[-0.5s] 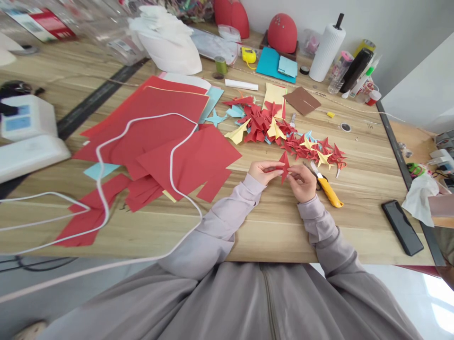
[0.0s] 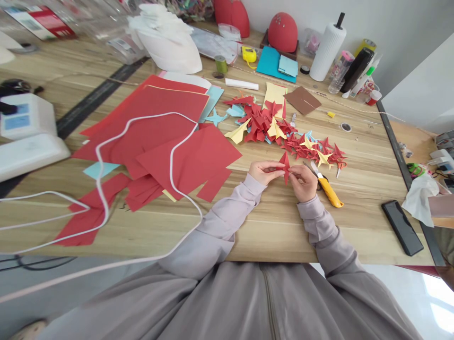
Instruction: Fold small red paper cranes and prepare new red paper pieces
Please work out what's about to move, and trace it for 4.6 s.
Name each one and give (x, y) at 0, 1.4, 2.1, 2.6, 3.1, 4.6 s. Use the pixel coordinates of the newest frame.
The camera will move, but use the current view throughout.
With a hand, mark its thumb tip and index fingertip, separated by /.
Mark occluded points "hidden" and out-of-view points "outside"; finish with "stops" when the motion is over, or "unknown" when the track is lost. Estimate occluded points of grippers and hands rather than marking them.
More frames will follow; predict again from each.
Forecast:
right hand: (290, 173)/(287, 171) (288, 173)/(290, 170) (287, 173)/(289, 177) (288, 174)/(287, 182) (283, 177)/(287, 175) (288, 174)/(285, 179)

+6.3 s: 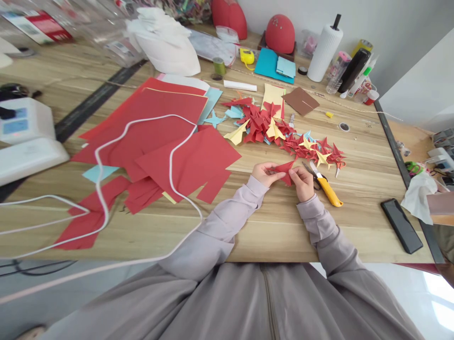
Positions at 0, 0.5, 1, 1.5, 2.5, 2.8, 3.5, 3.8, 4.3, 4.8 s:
right hand: (289, 170)/(288, 177) (289, 170)/(290, 178) (287, 172)/(290, 179) (288, 171)/(291, 178) (285, 173)/(287, 181) (285, 172)/(285, 174) (287, 172)/(288, 169) (285, 174)/(287, 167) (286, 173)/(289, 170) (289, 173)/(290, 172)

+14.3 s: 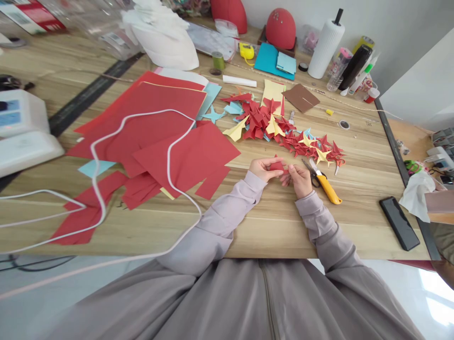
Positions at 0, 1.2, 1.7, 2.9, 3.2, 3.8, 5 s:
small red folded paper crane: (279, 166) (287, 163) (287, 166) (291, 169) stops
left hand: (287, 173)/(284, 159) (285, 168)/(283, 158) (287, 173)/(284, 165) (285, 172)/(283, 165) (284, 170)/(283, 162) (283, 169)/(283, 170) (283, 172)/(287, 173)
right hand: (289, 164)/(284, 174) (286, 166)/(288, 172) (284, 169)/(284, 171) (289, 165)/(285, 170) (287, 166)/(285, 165) (288, 165)/(285, 168) (287, 168)/(285, 173)

